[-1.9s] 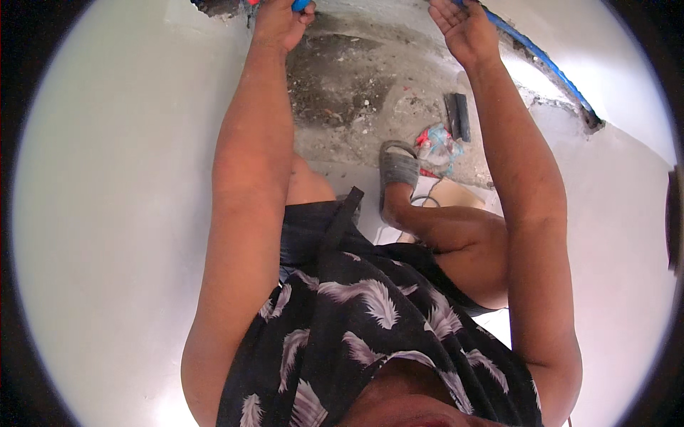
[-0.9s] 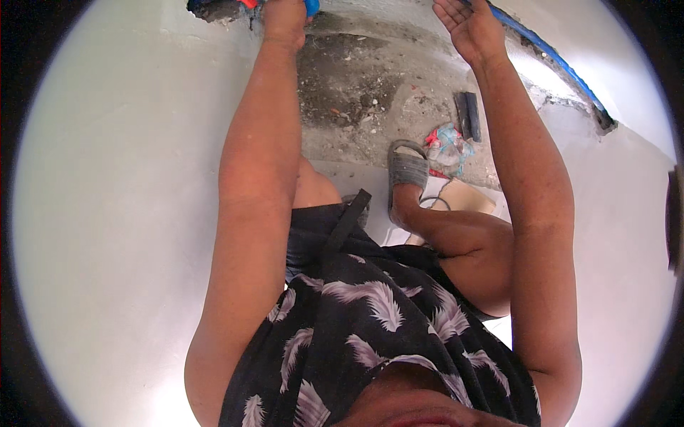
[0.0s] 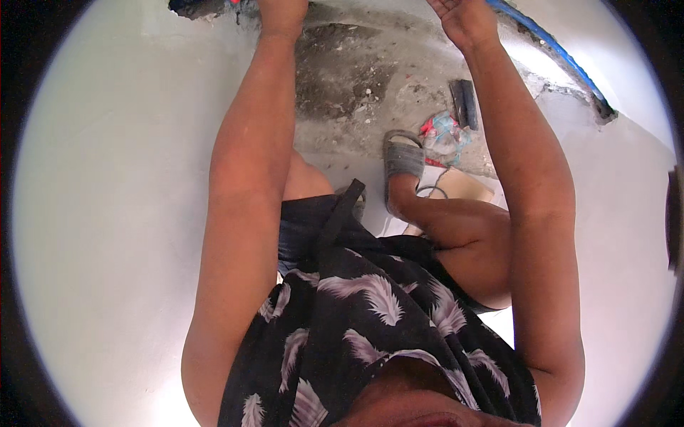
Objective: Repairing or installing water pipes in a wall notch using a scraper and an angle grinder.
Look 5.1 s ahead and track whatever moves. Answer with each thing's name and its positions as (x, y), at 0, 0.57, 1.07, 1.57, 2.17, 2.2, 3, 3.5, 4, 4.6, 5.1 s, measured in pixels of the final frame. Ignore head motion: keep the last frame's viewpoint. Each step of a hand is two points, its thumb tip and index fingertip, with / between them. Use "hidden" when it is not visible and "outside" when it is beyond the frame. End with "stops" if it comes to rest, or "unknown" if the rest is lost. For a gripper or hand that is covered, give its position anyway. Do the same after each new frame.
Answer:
blue PVC pipe fitting: hidden hidden (290, 9) (304, 11) outside outside outside outside outside (297, 3) (286, 2)
right hand: outside outside outside (397, 12)/(397, 11) (340, 0)/(325, 5) outside/(334, 0) outside outside outside outside outside

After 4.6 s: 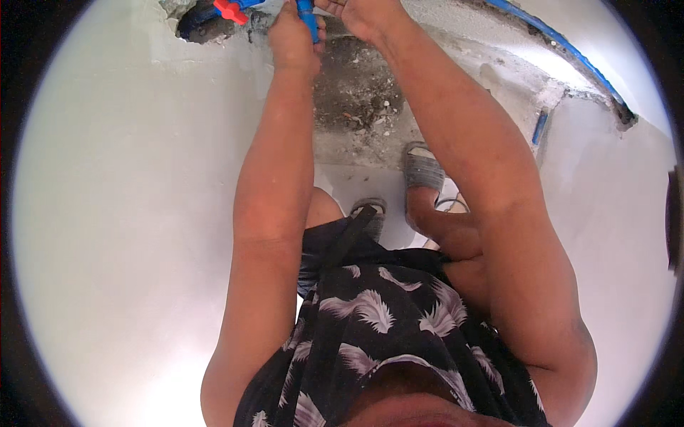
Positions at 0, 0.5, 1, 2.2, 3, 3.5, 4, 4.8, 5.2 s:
blue PVC pipe fitting: (307, 17) (290, 17) (293, 17) (293, 18) (303, 19) (293, 20) (301, 23) (273, 14) (259, 11)
left hand: (286, 3)/(304, 6) outside outside outside outside outside outside outside outside
right hand: outside outside outside outside outside outside (373, 48)/(387, 52) (449, 228)/(444, 231) (408, 239)/(414, 241)

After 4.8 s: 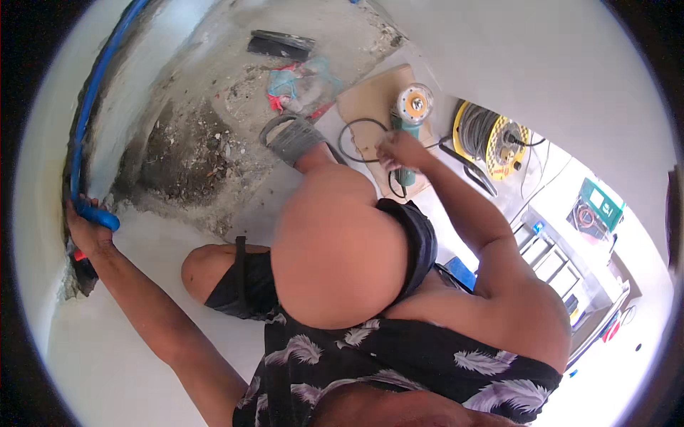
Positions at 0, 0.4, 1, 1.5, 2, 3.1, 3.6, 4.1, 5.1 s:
blue PVC pipe fitting: (98, 216) (95, 218) (105, 222) (269, 180) (261, 163) stops
folded dark sandpaper: (281, 45) (281, 45) (274, 43) (242, 107) (145, 180) (101, 196) (107, 180) (114, 167) (108, 198)
left hand: (68, 199)/(78, 193) (67, 198)/(76, 195) (76, 209)/(84, 198) (230, 162)/(241, 163) (142, 174)/(141, 167) (85, 206)/(85, 188) (74, 197)/(74, 180) (80, 195)/(87, 177) (85, 205)/(90, 190)
right hand: (376, 146)/(378, 151) (363, 184)/(373, 177) (291, 56)/(291, 33) (260, 98)/(259, 80) (155, 135)/(155, 110) (78, 171)/(89, 174) (76, 170)/(88, 170) (74, 172)/(85, 174) (77, 172)/(87, 168)

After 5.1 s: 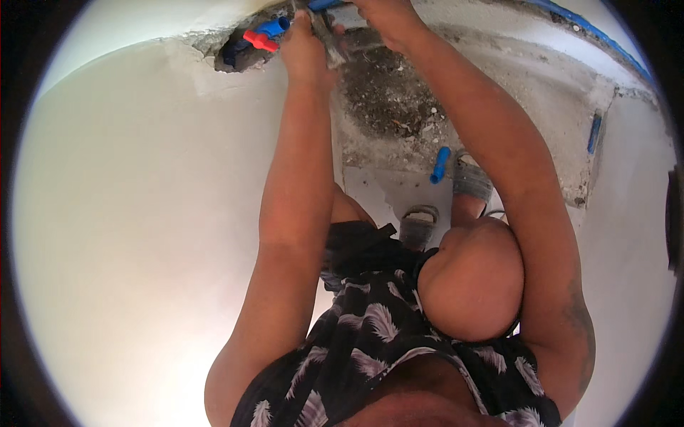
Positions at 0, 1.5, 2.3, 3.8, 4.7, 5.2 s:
folded dark sandpaper: (326, 37) (273, 57) (289, 71) (307, 60) (276, 69) (295, 50)
left hand: (303, 16)/(318, 12) (294, 10)/outside (316, 1)/outside (285, 6)/outside (352, 26)/outside (360, 40)/(337, 25)
right hand: outside (364, 19)/outside outside outside outside outside

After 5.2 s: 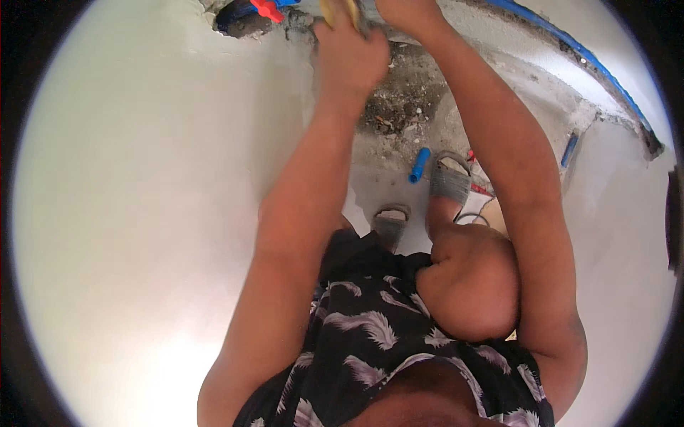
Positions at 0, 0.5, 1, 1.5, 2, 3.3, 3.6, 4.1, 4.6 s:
blue PVC pipe fitting: (420, 164) (420, 164) (420, 164) (420, 164) (420, 164) (410, 155) (407, 122) (349, 59) (327, 23)
folded dark sandpaper: (342, 13) (347, 18) (361, 20) (356, 33) hidden (392, 157) stops
left hand: (368, 30)/(347, 10) outside outside (318, 13)/(337, 9) outside (408, 179)/(411, 169) (396, 105)/(404, 127) (318, 30)/(357, 47) outside/(325, 0)

